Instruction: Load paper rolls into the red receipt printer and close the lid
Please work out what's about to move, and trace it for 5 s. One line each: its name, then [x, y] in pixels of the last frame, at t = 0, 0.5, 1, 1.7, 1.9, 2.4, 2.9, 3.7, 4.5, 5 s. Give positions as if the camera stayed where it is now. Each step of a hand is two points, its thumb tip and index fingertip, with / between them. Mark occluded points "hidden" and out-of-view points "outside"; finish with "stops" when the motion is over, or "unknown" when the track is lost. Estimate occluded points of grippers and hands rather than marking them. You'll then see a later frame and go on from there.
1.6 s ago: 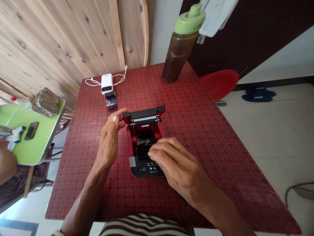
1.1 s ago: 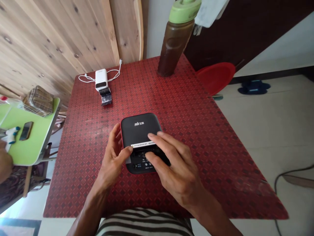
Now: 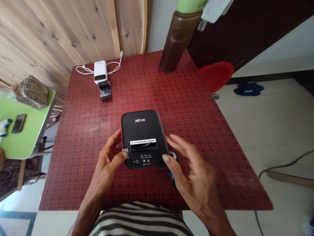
thinner black paper roll: hidden hidden [141, 135] [135, 133] [135, 133] [199, 110] [171, 123] stops
thicker black paper roll: [173, 157] [173, 157] [173, 157] [173, 157] [173, 157] [173, 157] [173, 157] [198, 152] [139, 137] [137, 136]
right hand: [164, 154]/[168, 136] [166, 153]/[173, 136] [166, 147]/[162, 137] [139, 129]/[132, 130] [139, 132]/[135, 136] [187, 113]/[194, 107] [170, 130]/[171, 118] [186, 157]/[178, 141] [142, 130]/[134, 133] [141, 142]/[132, 144]

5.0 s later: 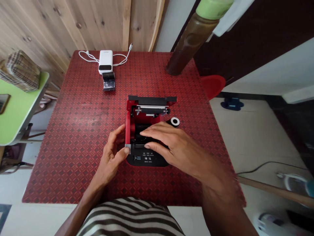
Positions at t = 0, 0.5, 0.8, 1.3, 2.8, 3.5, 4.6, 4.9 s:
thicker black paper roll: [142, 132] [145, 133] hidden hidden hidden [145, 134] [189, 150] [179, 160]
right hand: [146, 139]/[137, 140] [153, 144]/[146, 150] [155, 151]/[145, 151] [152, 149]/[147, 149] [155, 163]/[163, 147] [165, 140]/[158, 135] [183, 152]/[182, 143] [179, 162]/[176, 153]

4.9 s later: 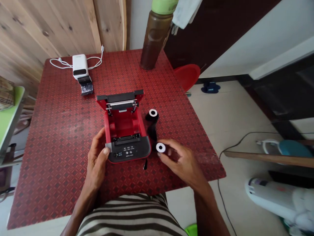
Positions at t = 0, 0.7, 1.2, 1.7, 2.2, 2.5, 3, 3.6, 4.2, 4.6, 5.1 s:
thinner black paper roll: [153, 115] [153, 115] [175, 107] [120, 129] [123, 130] [122, 129] [121, 129] hidden hidden hidden hidden
thicker black paper roll: [160, 149] [151, 143] stops
left hand: [106, 146]/[106, 129] [106, 146]/[105, 129] [107, 146]/[107, 129] [109, 146]/[107, 129] [109, 146]/[108, 129] [109, 146]/[107, 129] [101, 139]/[103, 124] [103, 121]/[107, 122] [113, 134]/[107, 118] [109, 137]/[106, 123] [110, 143]/[106, 126]
right hand: [162, 150]/[158, 143] [166, 133]/[163, 129] [163, 113]/[164, 105] [129, 129]/[122, 133] [129, 124]/[120, 128] [130, 127]/[114, 129] [124, 137]/[122, 146] [136, 147]/[126, 148] [130, 144]/[126, 141] [137, 147]/[133, 136] [145, 148]/[147, 136]

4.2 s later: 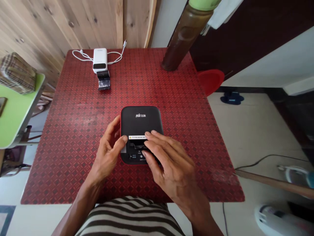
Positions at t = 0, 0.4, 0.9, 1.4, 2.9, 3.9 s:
thinner black paper roll: hidden hidden hidden [140, 133] [206, 107] [169, 126]
left hand: [129, 134]/[123, 116] [124, 137]/[121, 121] [124, 142]/[121, 124] [126, 142]/[123, 124] [122, 142]/[120, 124] [121, 142]/[120, 124]
right hand: [146, 148]/[143, 144] [153, 152]/[152, 140] [162, 155]/[166, 143] [162, 155]/[168, 140] [191, 112]/[199, 104] [176, 142]/[176, 131]

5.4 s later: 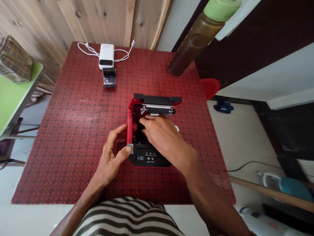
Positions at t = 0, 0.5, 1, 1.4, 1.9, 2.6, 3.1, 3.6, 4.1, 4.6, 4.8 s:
thicker black paper roll: [142, 133] [144, 129] [145, 131] [147, 133] hidden hidden hidden hidden [149, 133] [141, 128] [141, 127]
left hand: [132, 144]/[129, 127] [132, 144]/[129, 127] [128, 143]/[128, 126] [125, 104]/[131, 96] [137, 132]/[130, 112] [136, 137]/[131, 117] [132, 144]/[129, 125] [133, 143]/[130, 124] [127, 142]/[127, 124] [125, 144]/[128, 124] [128, 146]/[129, 124]
right hand: [147, 126]/[139, 129] [150, 138]/[138, 140] [152, 132]/[149, 144] [158, 148]/[150, 153] [159, 156]/[147, 152] [156, 152]/[156, 141] [164, 164]/[178, 145] [162, 162]/[175, 144] [162, 135]/[152, 131] [144, 124]/[136, 126] [144, 124]/[136, 127]

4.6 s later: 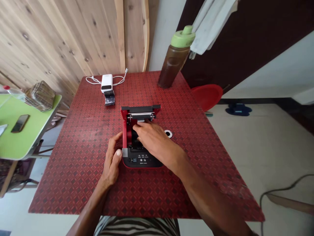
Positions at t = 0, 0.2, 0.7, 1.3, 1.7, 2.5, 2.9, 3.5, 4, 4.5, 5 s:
thinner black paper roll: [168, 134] [168, 134] [168, 134] [168, 134] [168, 134] [170, 135] [155, 135] [137, 136] [136, 136] [135, 135] [137, 138]
thicker black paper roll: [136, 135] [136, 134] [137, 136] [173, 160] [166, 156] [168, 155] [168, 155] hidden hidden hidden hidden
left hand: [119, 147]/[124, 132] [122, 149]/[125, 131] [124, 148]/[124, 130] [127, 148]/[126, 130] [127, 147]/[124, 129] [126, 154]/[121, 134] [130, 155]/[124, 133] [129, 154]/[124, 132] [129, 154]/[124, 133] [129, 155]/[124, 133] [128, 137]/[118, 111]
right hand: [139, 132]/[133, 134] [139, 132]/[133, 135] [143, 135]/[137, 135] [171, 164]/[168, 155] [166, 161]/[160, 151] [166, 137]/[166, 133] [164, 140]/[154, 130] [143, 136]/[138, 137] [142, 134]/[132, 135] [141, 142]/[135, 149] [149, 147]/[141, 152]

